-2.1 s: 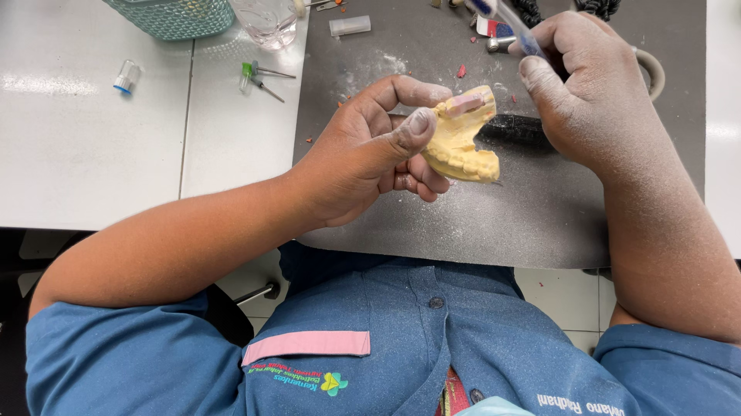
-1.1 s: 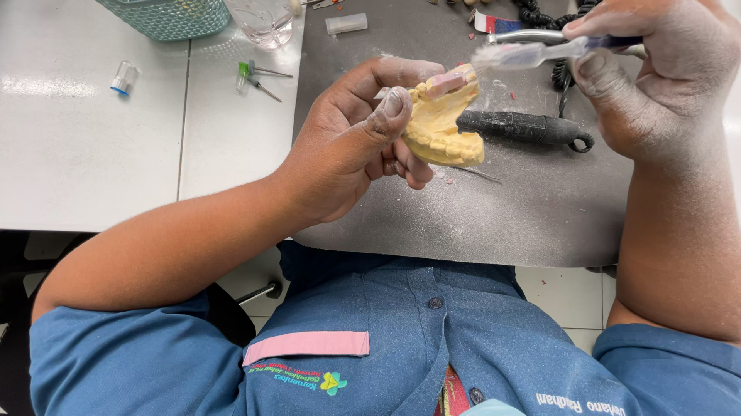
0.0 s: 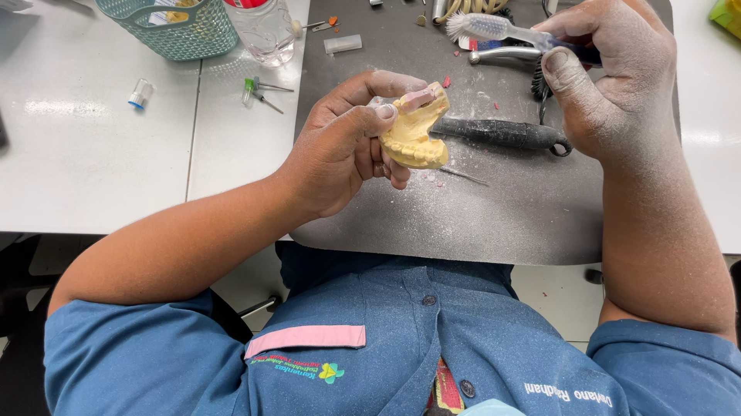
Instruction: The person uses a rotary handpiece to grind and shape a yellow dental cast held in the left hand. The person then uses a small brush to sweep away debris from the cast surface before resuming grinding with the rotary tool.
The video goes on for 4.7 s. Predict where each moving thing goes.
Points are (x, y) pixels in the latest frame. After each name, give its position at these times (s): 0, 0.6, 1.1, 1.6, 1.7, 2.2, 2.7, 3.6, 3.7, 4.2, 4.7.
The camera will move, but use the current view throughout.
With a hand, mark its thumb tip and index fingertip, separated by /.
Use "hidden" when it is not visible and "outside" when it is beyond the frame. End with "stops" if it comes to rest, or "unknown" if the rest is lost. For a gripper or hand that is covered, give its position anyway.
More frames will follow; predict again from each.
yellow dental cast: (415, 127) (402, 126) (361, 77) (362, 70) (369, 75) (386, 102) (388, 106) (400, 109) (397, 106) (381, 91) (381, 91)
blue toothbrush: (536, 39) (525, 35) (474, 42) (465, 85) (465, 85) (465, 85) (465, 85) (441, 107) (439, 109) (428, 118) (516, 25)
black rotary handpiece: (496, 133) (496, 133) (496, 133) (496, 133) (496, 133) (496, 133) (477, 118) (442, 93) (429, 95) (412, 139) (409, 127)
left hand: (386, 116)/(415, 96) (382, 106)/(407, 94) (349, 39)/(376, 32) (390, 86)/(376, 44) (396, 92)/(383, 50) (398, 127)/(408, 79) (390, 132)/(404, 78) (434, 121)/(441, 70) (436, 103)/(437, 79) (420, 98)/(430, 122) (418, 117)/(439, 95)
right hand: (564, 63)/(558, 55) (544, 48)/(546, 46) (491, 54)/(493, 38) (490, 87)/outside (480, 98)/outside (475, 96)/(482, 39) (483, 140)/(486, 105) (438, 114)/(459, 87) (428, 117)/(441, 81) (439, 100)/(450, 93) (540, 29)/(530, 35)

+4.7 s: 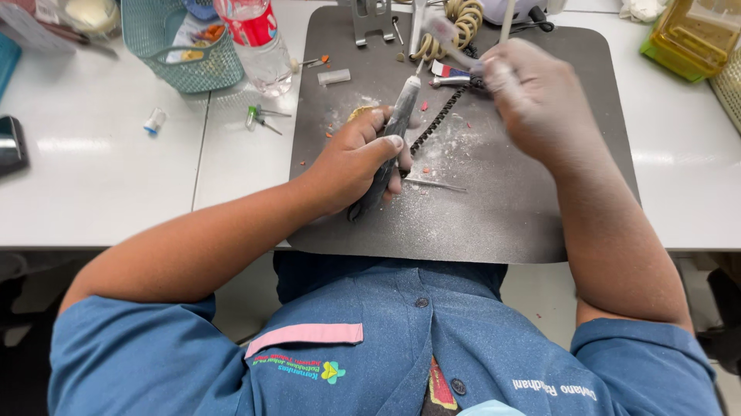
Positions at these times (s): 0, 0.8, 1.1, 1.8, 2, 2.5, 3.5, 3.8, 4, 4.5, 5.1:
blue toothbrush: (475, 66) (489, 86) (507, 69) (469, 100) (476, 106) (485, 105) (474, 125) (485, 120) (475, 92) (467, 112) (471, 85)
black rotary handpiece: (388, 147) (390, 160) (385, 163) (386, 173) (386, 176) (383, 172) (387, 181) (384, 168) (382, 162) (394, 164) (395, 168)
left hand: (397, 140)/(415, 123) (403, 155)/(408, 124) (394, 149)/(415, 140) (400, 151)/(423, 134) (400, 144)/(427, 139) (390, 140)/(421, 124) (407, 163)/(422, 118) (411, 175)/(415, 113) (409, 164)/(406, 104) (397, 179)/(415, 111) (399, 185)/(417, 105)
right hand: (494, 69)/(488, 75) (504, 97)/(511, 90) (532, 76)/(530, 69) (494, 100)/(495, 99) (494, 107)/(489, 106) (500, 102)/(499, 102) (497, 105)/(498, 111) (502, 113)/(505, 117) (500, 89)/(516, 92) (499, 105)/(506, 113) (497, 73)/(513, 92)

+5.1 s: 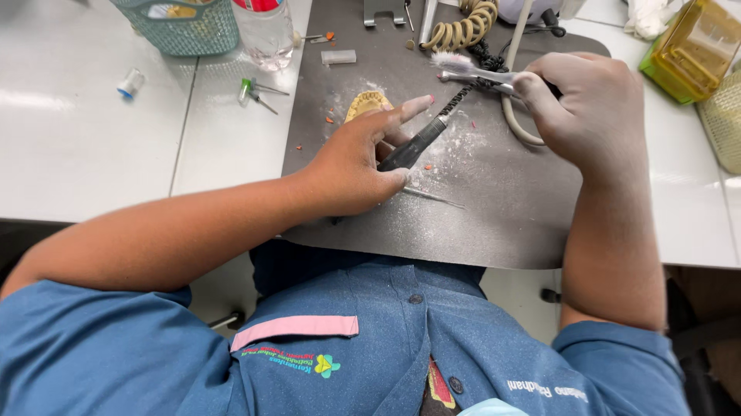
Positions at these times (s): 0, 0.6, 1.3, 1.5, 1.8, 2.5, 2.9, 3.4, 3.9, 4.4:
blue toothbrush: (498, 79) (464, 114) (453, 135) stops
left hand: (400, 178)/(427, 96) (410, 170)/(432, 110) (463, 170)/(532, 116) (497, 146)/(533, 68) (546, 163)/(601, 49) (597, 156)/(633, 53) (583, 203)/(644, 82) (242, 311)/(268, 283) (180, 298)/(204, 279) (151, 271)/(176, 264)
right hand: (510, 72)/(521, 94) (491, 106)/(491, 106) (469, 108)/(477, 83) (482, 124)/(479, 85) outside (669, 62)/outside (694, 77)/(554, 40) (668, 226)/(665, 197) (653, 228)/(648, 211) (655, 226)/(642, 216)

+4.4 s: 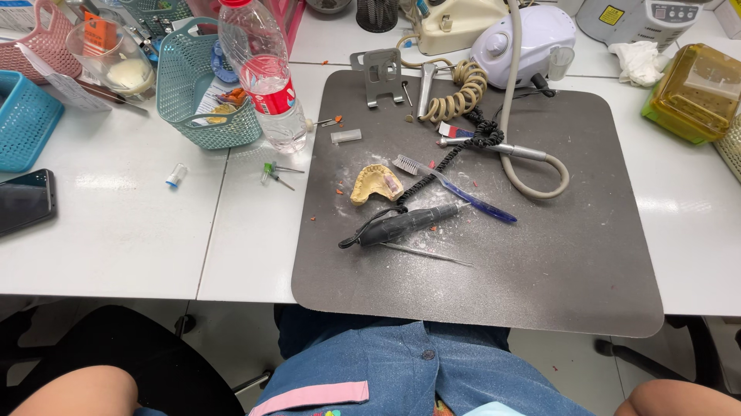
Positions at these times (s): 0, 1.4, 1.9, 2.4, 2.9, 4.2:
light blue face mask: hidden (316, 328) (186, 280) (111, 307) stops
clear plastic cup with cream-colored contents: (123, 67) (123, 67) (123, 67) (123, 67) (123, 67) (37, 293)
left hand: (177, 341)/(199, 332) (148, 275)/(176, 285) (19, 201)/(39, 210) (53, 147)/(19, 129) (142, 65)/(58, 26) (180, 179)/(80, 111)
right hand: (679, 274)/(667, 263) (535, 296)/(508, 292) (345, 252)/(327, 239) (464, 270)/(456, 214) (552, 148)/(555, 131) (535, 163)/(536, 147)

